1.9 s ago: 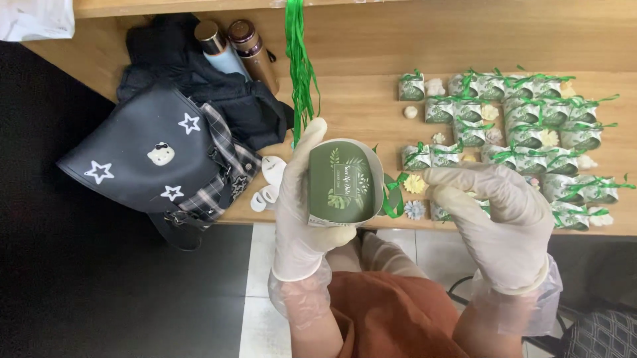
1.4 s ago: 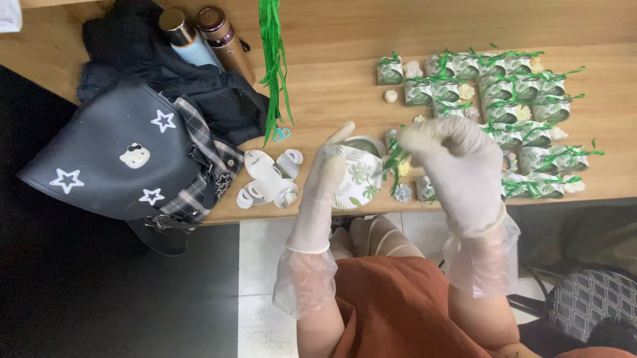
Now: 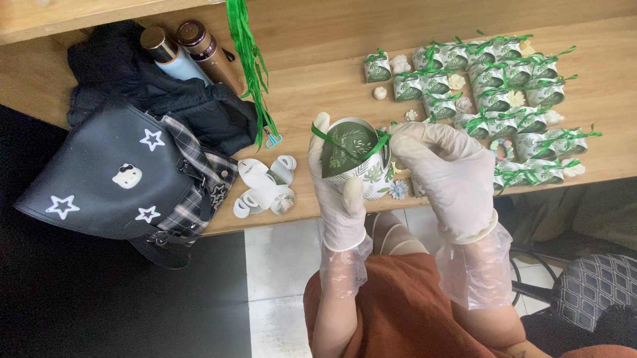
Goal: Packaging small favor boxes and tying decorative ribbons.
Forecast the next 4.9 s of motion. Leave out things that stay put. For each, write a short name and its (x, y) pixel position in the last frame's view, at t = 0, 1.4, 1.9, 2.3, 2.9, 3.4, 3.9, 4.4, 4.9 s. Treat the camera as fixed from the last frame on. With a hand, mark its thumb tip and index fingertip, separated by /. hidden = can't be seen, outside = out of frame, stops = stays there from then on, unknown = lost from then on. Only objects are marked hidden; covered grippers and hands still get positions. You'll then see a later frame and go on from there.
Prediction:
leaf-print paper favor box: hidden (334, 162) hidden (334, 167) (343, 162) (339, 177) (337, 167) (337, 163) hidden
single green ribbon: (362, 154) (357, 149) (360, 155) (368, 158) (369, 146) (376, 137) (369, 146) (364, 139) (378, 134)
left hand: (356, 182)/(323, 127) (325, 177)/(316, 127) (339, 177)/(313, 128) (320, 170)/(329, 124) (329, 163)/(326, 125) (343, 162)/(323, 127) (324, 160)/(323, 125) (320, 162)/(321, 126) (347, 164)/(317, 130)
right hand: (400, 143)/(396, 137) (386, 153)/(388, 137) (394, 155)/(393, 150) (394, 166)/(395, 168) (398, 150)/(395, 140) (393, 144)/(397, 133) (397, 154)/(398, 150) (390, 151)/(393, 142) (397, 145)/(399, 135)

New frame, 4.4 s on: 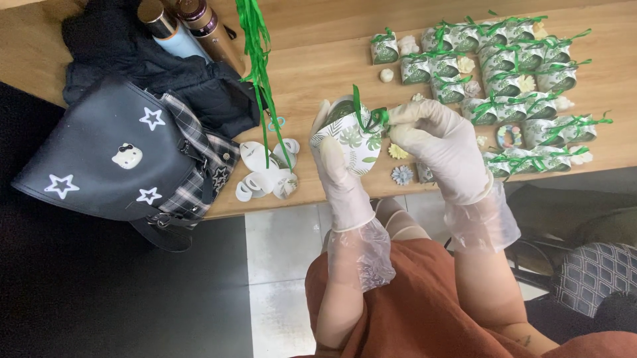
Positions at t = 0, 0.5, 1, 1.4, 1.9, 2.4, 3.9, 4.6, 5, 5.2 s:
leaf-print paper favor box: (350, 136) (360, 136) (341, 131) (318, 141) (352, 174) (343, 177) stops
single green ribbon: (371, 120) (386, 115) (405, 120) (463, 105) (445, 113) (425, 114) (362, 145) (356, 132) (344, 125) (336, 109)
left hand: (325, 144)/(327, 107) (354, 146)/(323, 110) (322, 142)/(321, 104) (301, 143)/(308, 134) (342, 163)/(348, 167) (320, 161)/(308, 165) (359, 129)/(357, 113) (340, 128)/(339, 110) (328, 123)/(330, 106) (291, 98)/(339, 85)
right hand: (398, 134)/(401, 124) (406, 127)/(408, 117) (441, 125)/(441, 131) (514, 103)/(504, 116) (479, 113)/(472, 111) (442, 127)/(444, 126) (377, 188)/(371, 162) (387, 145)/(387, 144) (383, 123)/(381, 127) (361, 63)/(361, 58)

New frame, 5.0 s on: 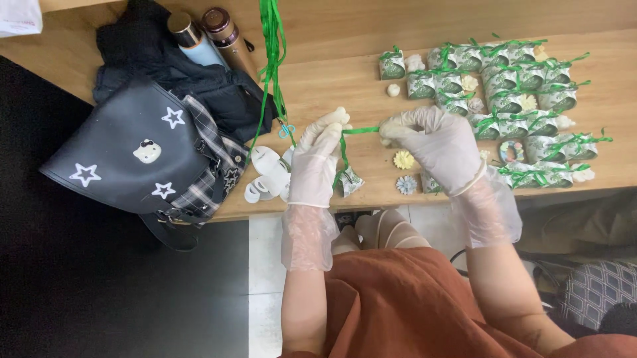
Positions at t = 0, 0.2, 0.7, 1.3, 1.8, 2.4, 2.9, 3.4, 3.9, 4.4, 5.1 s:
single green ribbon: (350, 132) (345, 114) (264, 10) (268, 30) (271, 31) hidden hidden hidden hidden hidden hidden
bunch of green ribbons: (273, 55) (273, 55) (273, 55) (254, 43) (265, 47) (257, 64) (261, 57) (264, 51) (278, 56) (282, 74) (284, 52)
left hand: (335, 130)/(338, 115) (306, 102)/(348, 94) (242, 16)/(231, 18) outside/(283, 0) outside (277, 33)/(279, 12) (266, 0)/(281, 1) outside outside/(303, 6) outside/(282, 20) outside/(280, 17)
right hand: (387, 130)/(385, 134) (369, 74)/(369, 70) outside outside outside outside outside outside outside outside outside

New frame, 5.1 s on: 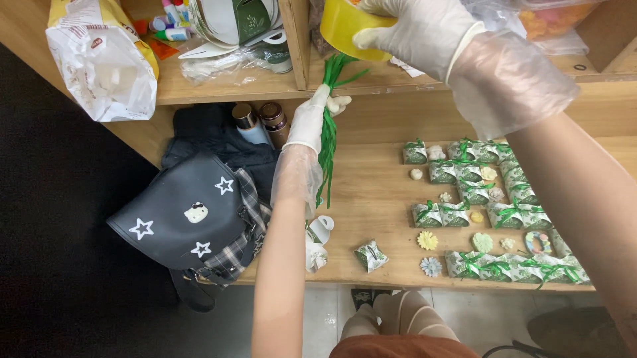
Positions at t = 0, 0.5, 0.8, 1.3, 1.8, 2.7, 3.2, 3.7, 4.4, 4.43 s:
leaf-print paper favor box: (371, 257) (371, 257) (371, 257) (371, 257) (371, 257) (371, 257) (375, 258) (387, 259) (398, 263) (399, 262)
bunch of green ribbons: (327, 134) (327, 130) (331, 140) (319, 190) stops
yellow tape roll: (356, 27) (347, 48) (349, 47) (351, 51) (351, 51) hidden hidden hidden hidden hidden
left hand: (325, 86)/(329, 110) (325, 81)/(331, 106) (325, 80)/(336, 106) (320, 206)/(323, 208) (365, 275)/(362, 278) (403, 281)/(373, 259) (397, 257)/(366, 233) (380, 255)/(370, 247) (388, 245)/(384, 252) (389, 245)/(385, 252)
right hand: (357, 47)/(353, 17) (352, 76)/(345, 42) (353, 78)/(347, 45) (406, 174)/(406, 165) (434, 274)/(427, 270) (496, 283)/(489, 279) (460, 290)/(454, 286) (401, 261)/(400, 248) (395, 250)/(396, 252) (395, 250)/(396, 251)

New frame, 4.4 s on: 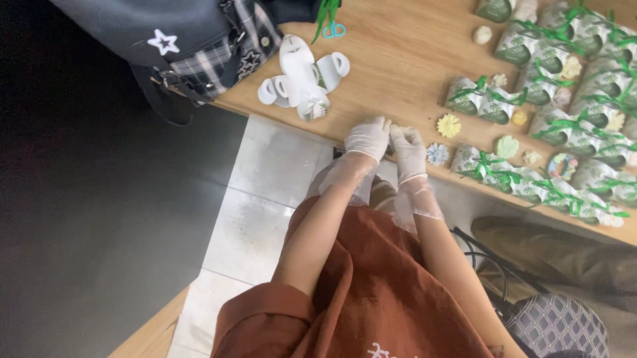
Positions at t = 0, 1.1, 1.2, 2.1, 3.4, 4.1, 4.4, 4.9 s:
leaf-print paper favor box: (390, 142) (389, 118) (393, 120) (397, 134) (390, 126) (389, 128) (390, 131) (392, 123)
left hand: (389, 120)/(381, 126) (392, 131)/(387, 117) (392, 130)/(385, 116) (384, 129)/(381, 111) (392, 117)/(380, 108) (383, 122)/(376, 114) (385, 128)/(383, 115) (398, 145)/(393, 102)
right hand: (394, 128)/(394, 129) (377, 168)/(377, 163) (392, 160)/(391, 151) (408, 127)/(410, 124) (397, 120)/(400, 118) (402, 118)/(415, 124) (430, 131)/(429, 130) (410, 156)/(404, 150)

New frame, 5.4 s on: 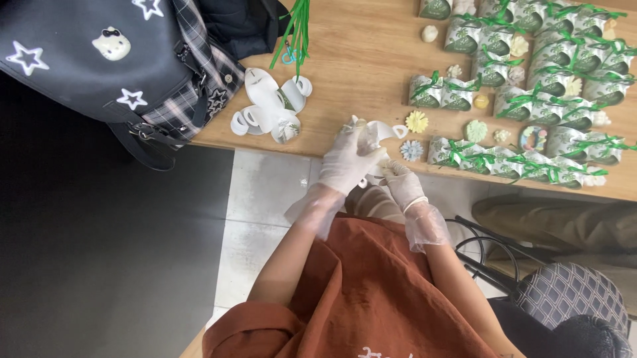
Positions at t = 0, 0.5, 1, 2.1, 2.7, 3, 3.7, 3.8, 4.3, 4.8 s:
leaf-print paper favor box: (373, 142) (390, 111) (390, 138) (269, 100) (261, 98) stops
small clear plastic packet: (362, 141) (316, 160) (328, 130) (306, 124) (306, 124) (315, 125) (350, 131) (356, 126) (449, 124) outside
left hand: (383, 152)/(362, 124) (331, 167)/(310, 151) (347, 145)/(318, 115) (300, 143)/(275, 118) (303, 152)/(282, 128) (312, 155)/(290, 120) (275, 120)/(275, 120) (271, 116)/(270, 103) outside outside
right hand: (383, 171)/(380, 166) (404, 151)/(399, 139) (389, 144)/(380, 131) (268, 72)/(262, 59) (311, 87)/(309, 70) (318, 138)/(322, 101) (353, 126)/(366, 124) (364, 120)/(376, 119) (495, 82)/(504, 84) outside

